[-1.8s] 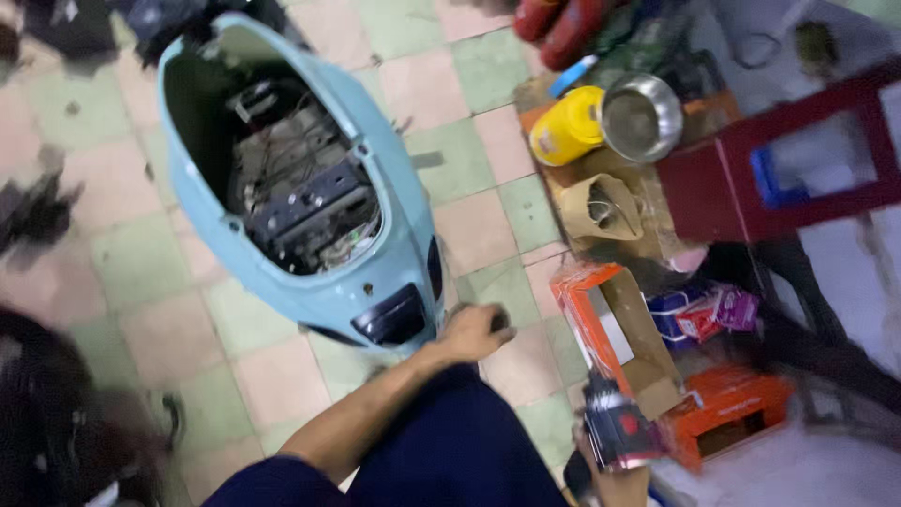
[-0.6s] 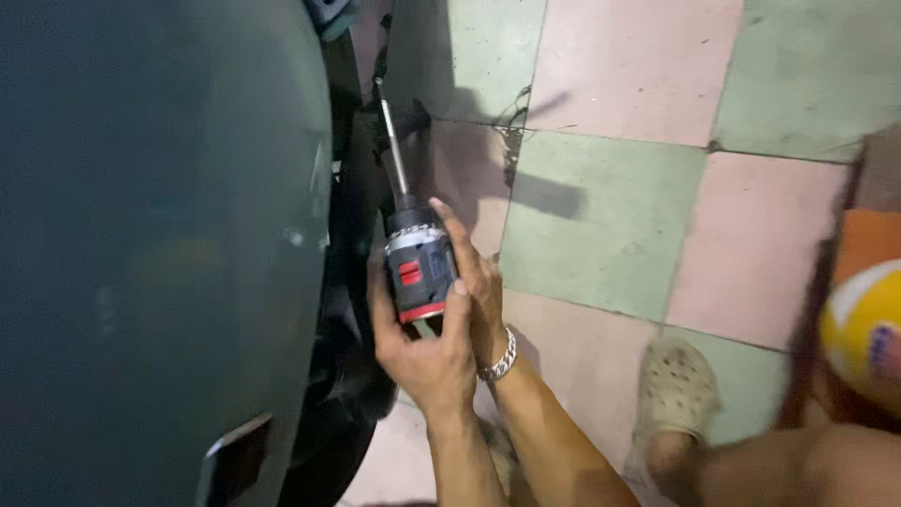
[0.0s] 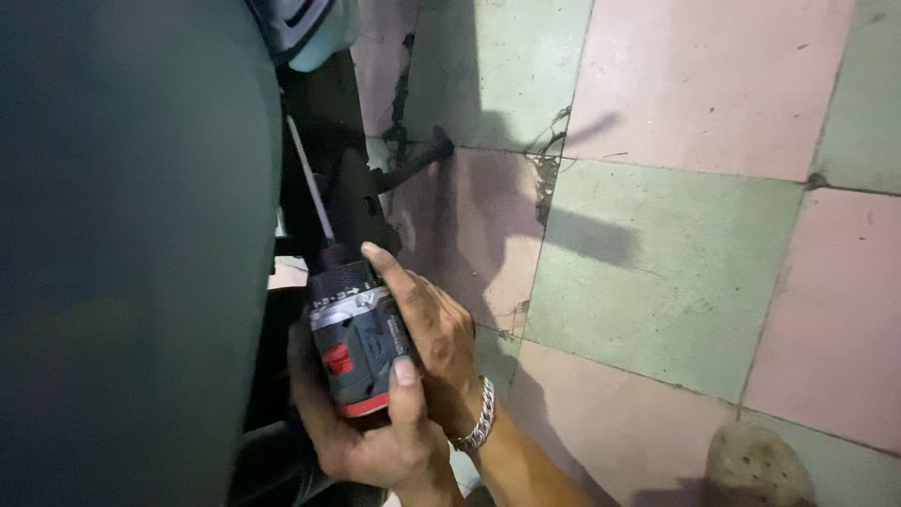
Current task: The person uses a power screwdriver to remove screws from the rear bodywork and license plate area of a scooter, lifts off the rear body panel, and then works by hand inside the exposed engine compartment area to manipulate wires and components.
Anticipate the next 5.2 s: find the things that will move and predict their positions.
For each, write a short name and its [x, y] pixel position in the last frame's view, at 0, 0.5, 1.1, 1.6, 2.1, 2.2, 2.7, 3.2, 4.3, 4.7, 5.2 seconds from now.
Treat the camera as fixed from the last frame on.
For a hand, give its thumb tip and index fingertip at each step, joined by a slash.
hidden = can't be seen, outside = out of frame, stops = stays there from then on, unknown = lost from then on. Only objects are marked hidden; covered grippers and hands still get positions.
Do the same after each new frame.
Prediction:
red and black cordless drill: [359, 338] [364, 326] [363, 325] [357, 332] [360, 330] [358, 331] [367, 325] [380, 320] [355, 325] [361, 322] [367, 336]
left hand: [402, 353]/[303, 328] [410, 342]/[298, 322] [410, 342]/[297, 326] [398, 342]/[287, 326] [398, 342]/[290, 325] [397, 342]/[290, 326] [414, 339]/[300, 323] [434, 328]/[314, 316] [388, 349]/[311, 301] [399, 338]/[305, 312] [404, 353]/[301, 323]
right hand: [371, 316]/[382, 243] [364, 312]/[387, 231] [363, 309]/[387, 237] [353, 318]/[382, 240] [357, 310]/[381, 235] [356, 311]/[385, 237] [365, 309]/[392, 234] [380, 305]/[397, 227] [365, 303]/[366, 246] [362, 302]/[373, 235] [359, 323]/[383, 246]

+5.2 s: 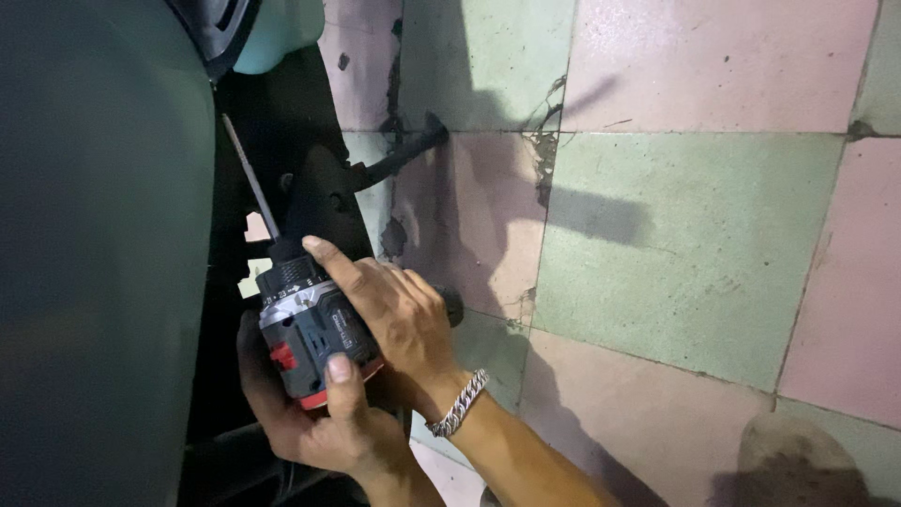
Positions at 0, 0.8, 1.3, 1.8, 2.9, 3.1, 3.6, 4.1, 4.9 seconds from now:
red and black cordless drill: [315, 331] [384, 459] hidden hidden outside outside outside outside outside
light blue scooter rear body panel: [101, 253] [101, 253] [101, 253] [101, 253] [101, 253] [101, 253] [101, 253] [101, 253] [106, 338]
left hand: [341, 348]/[254, 320] [347, 311]/[343, 262] unknown
right hand: [314, 319]/[326, 238] [420, 402]/[438, 338] unknown

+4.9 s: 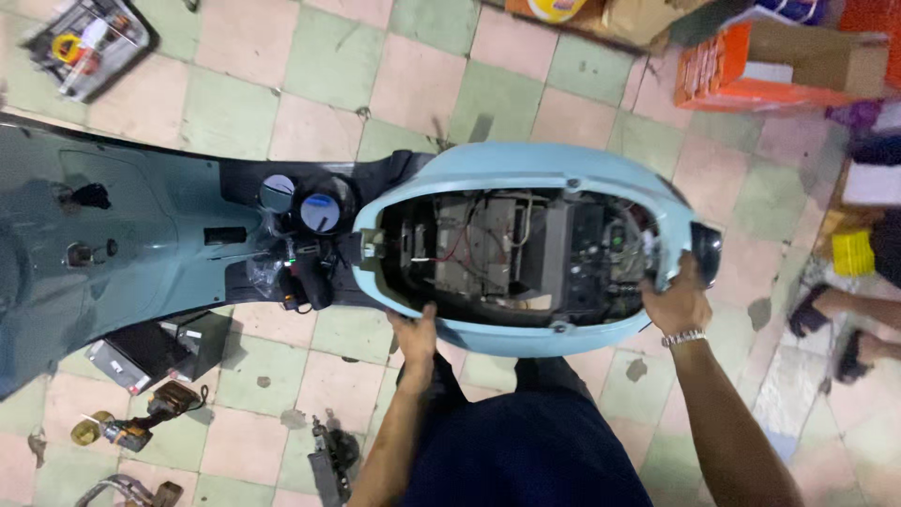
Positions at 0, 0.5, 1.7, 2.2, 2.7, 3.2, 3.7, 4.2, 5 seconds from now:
light blue scooter rear body panel: [532, 248] [544, 240] [550, 235] [541, 241] [527, 237] [511, 236] [506, 226] [530, 241] [568, 257]
left hand: [424, 298]/[386, 299] [422, 309]/[404, 306] [424, 302]/[407, 299] [436, 312]/[414, 306] [450, 308]/[402, 310] [409, 306]/[366, 289] [387, 276]/[339, 256] [492, 167]/[497, 171] [462, 186]/[463, 182]
right hand: [643, 282]/[686, 249] [666, 266]/[703, 207] [672, 255]/[706, 202] [657, 269]/[696, 220] [459, 328]/[457, 300] [448, 341]/[467, 340] [536, 204]/[522, 225] [650, 216]/[659, 172] [659, 255]/[663, 192]

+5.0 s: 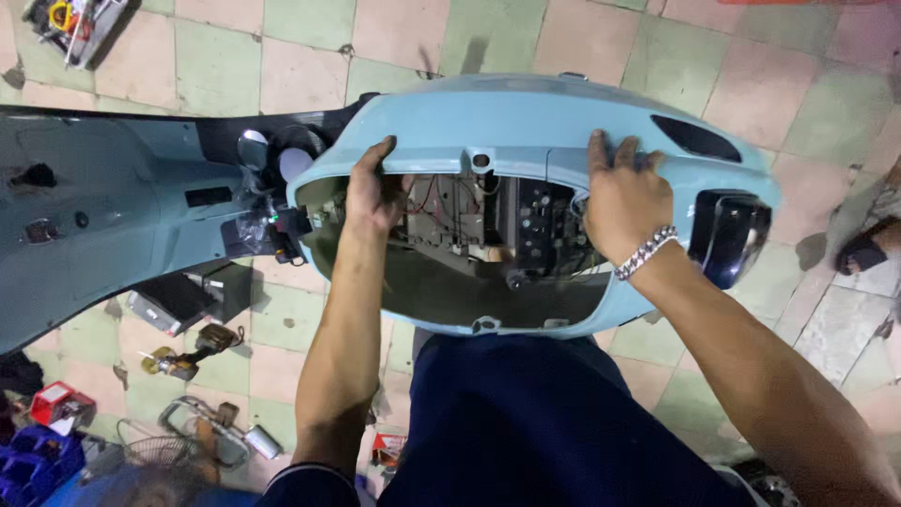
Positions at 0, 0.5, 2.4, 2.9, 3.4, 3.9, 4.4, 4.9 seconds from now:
light blue scooter rear body panel: [521, 208] [536, 195] [551, 174] [530, 171] [561, 175] [528, 185] [541, 179] [509, 158]
left hand: [385, 138]/[393, 131] [365, 273]/[361, 264] [342, 268]/[328, 266] [331, 266]/[316, 264] [336, 262]/[317, 260] [352, 255]/[337, 255] [344, 254]/[340, 258] [333, 335]/[335, 334]
right hand: [601, 208]/[607, 131] [632, 185]/[624, 124] [626, 160]/[601, 113] unknown

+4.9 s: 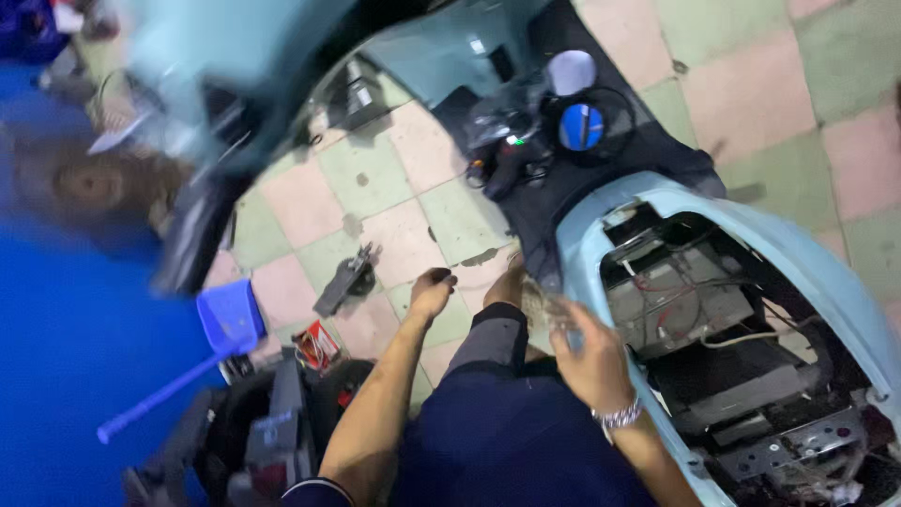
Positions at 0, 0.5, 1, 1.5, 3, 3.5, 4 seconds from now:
orange and black impact driver: [273, 118] [273, 118] [273, 118] [268, 114] outside outside outside
left hand: [451, 279]/[447, 275] [351, 310]/[358, 300] [263, 148]/[254, 147] [274, 125]/[254, 118] outside outside outside
right hand: [554, 326]/[557, 295] [378, 343]/[371, 317] [248, 214]/[252, 197] [268, 216]/[281, 206] outside outside outside

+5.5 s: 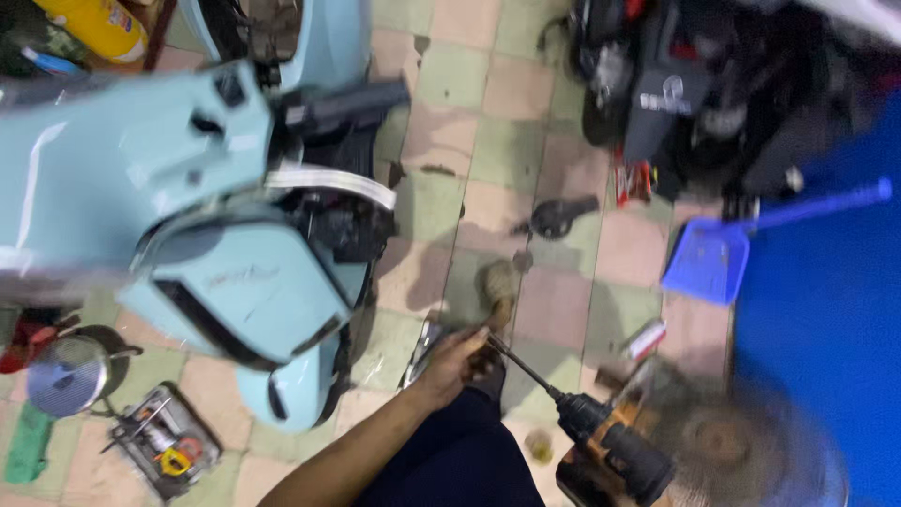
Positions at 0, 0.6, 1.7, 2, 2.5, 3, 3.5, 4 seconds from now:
orange and black impact driver: [617, 448] outside outside [247, 7] [256, 4] [249, 3] [257, 1] outside
long socket extension bit: [518, 363] outside hidden hidden hidden hidden hidden hidden
left hand: [480, 333]/[492, 342] [427, 147]/[428, 152] [332, 53]/[339, 65] [339, 45]/[344, 58] [315, 38]/[316, 61] [281, 61]/[277, 67] [292, 80]/[291, 83] [292, 75]/[290, 91]
right hand: [586, 448]/[588, 419] [573, 12]/outside outside outside outside outside outside outside

